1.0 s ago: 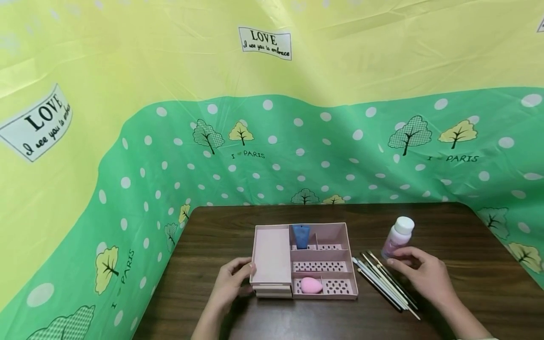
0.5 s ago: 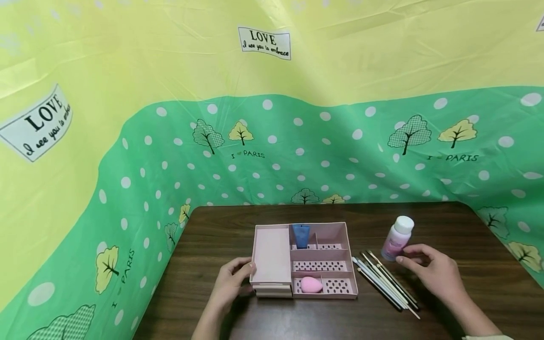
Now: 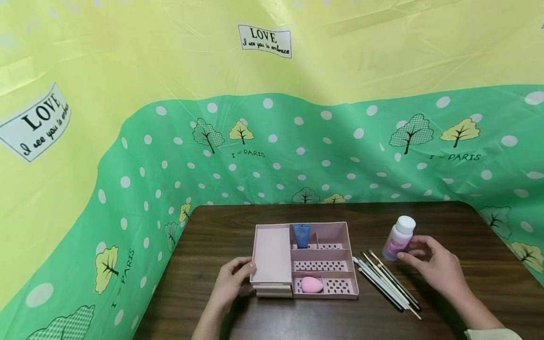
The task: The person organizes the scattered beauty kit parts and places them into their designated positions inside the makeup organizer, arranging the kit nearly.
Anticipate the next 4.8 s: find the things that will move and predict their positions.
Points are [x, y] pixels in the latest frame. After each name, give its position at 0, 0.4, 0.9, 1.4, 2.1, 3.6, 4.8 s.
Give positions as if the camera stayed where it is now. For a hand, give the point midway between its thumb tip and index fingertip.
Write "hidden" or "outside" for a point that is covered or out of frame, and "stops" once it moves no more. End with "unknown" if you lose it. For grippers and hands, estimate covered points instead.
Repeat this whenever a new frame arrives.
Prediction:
pink bottle with white cap: [399, 238] [399, 238] [398, 238] [394, 237] [383, 227] [348, 216] [335, 229]
right hand: [415, 250] [410, 243] [410, 243] [406, 240] [395, 229] [359, 218] [344, 228]

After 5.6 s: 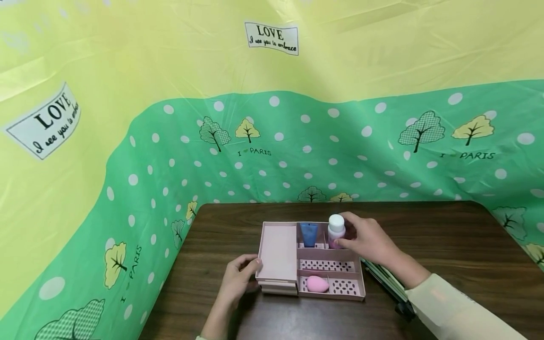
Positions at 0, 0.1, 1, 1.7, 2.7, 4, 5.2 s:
right hand: [345, 234] [345, 235] [353, 230] [370, 236] [391, 256] [406, 270] [406, 265]

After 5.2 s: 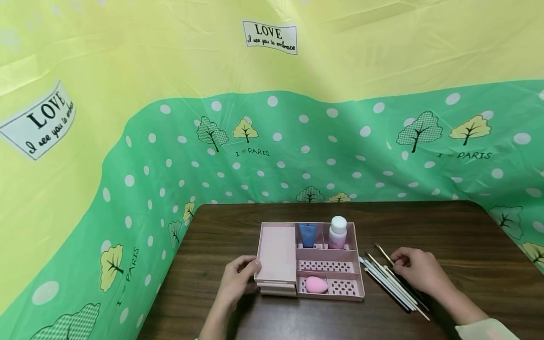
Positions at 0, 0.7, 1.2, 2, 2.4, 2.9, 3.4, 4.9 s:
gold makeup brush: [398, 269] [396, 260] [394, 256] [380, 247] [369, 244] [352, 245] [332, 252] [296, 254]
right hand: [405, 265] [404, 254] [399, 248] [388, 238] [375, 235] [360, 237] [339, 243] [303, 248]

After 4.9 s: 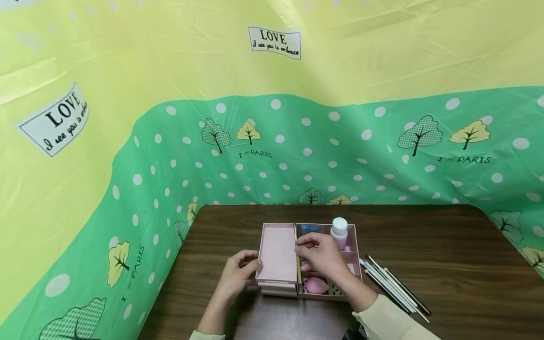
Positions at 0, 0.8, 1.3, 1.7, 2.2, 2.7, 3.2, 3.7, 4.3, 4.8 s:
right hand: [304, 248] [302, 246] [299, 250] [303, 251] [314, 250] [324, 254] [337, 255] [355, 254] [375, 255] [390, 262]

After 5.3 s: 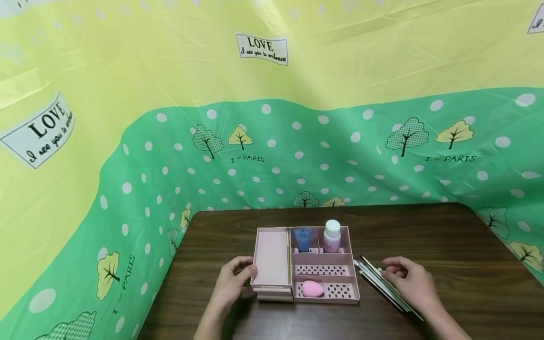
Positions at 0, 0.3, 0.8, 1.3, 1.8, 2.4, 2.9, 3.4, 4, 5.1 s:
black makeup brush: [401, 292] [401, 292] [401, 292] [400, 288] [394, 285] [385, 279] [371, 274] [359, 272] [347, 270] [317, 266]
right hand: [393, 269] [396, 274] [401, 279] [401, 276] [396, 270] [388, 264] [377, 262] [365, 258] [354, 256] [323, 252]

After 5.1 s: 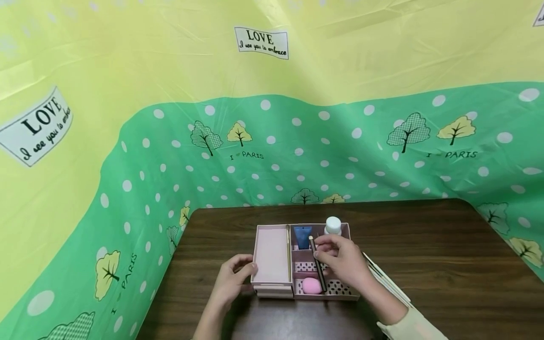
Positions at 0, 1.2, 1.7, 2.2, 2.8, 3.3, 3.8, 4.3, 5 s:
black makeup brush: [319, 265] [287, 257] [283, 256] [268, 258] stops
right hand: [324, 249] [297, 241] [294, 244] [296, 245] [309, 246] [329, 245] [350, 245] [369, 250] [388, 265]

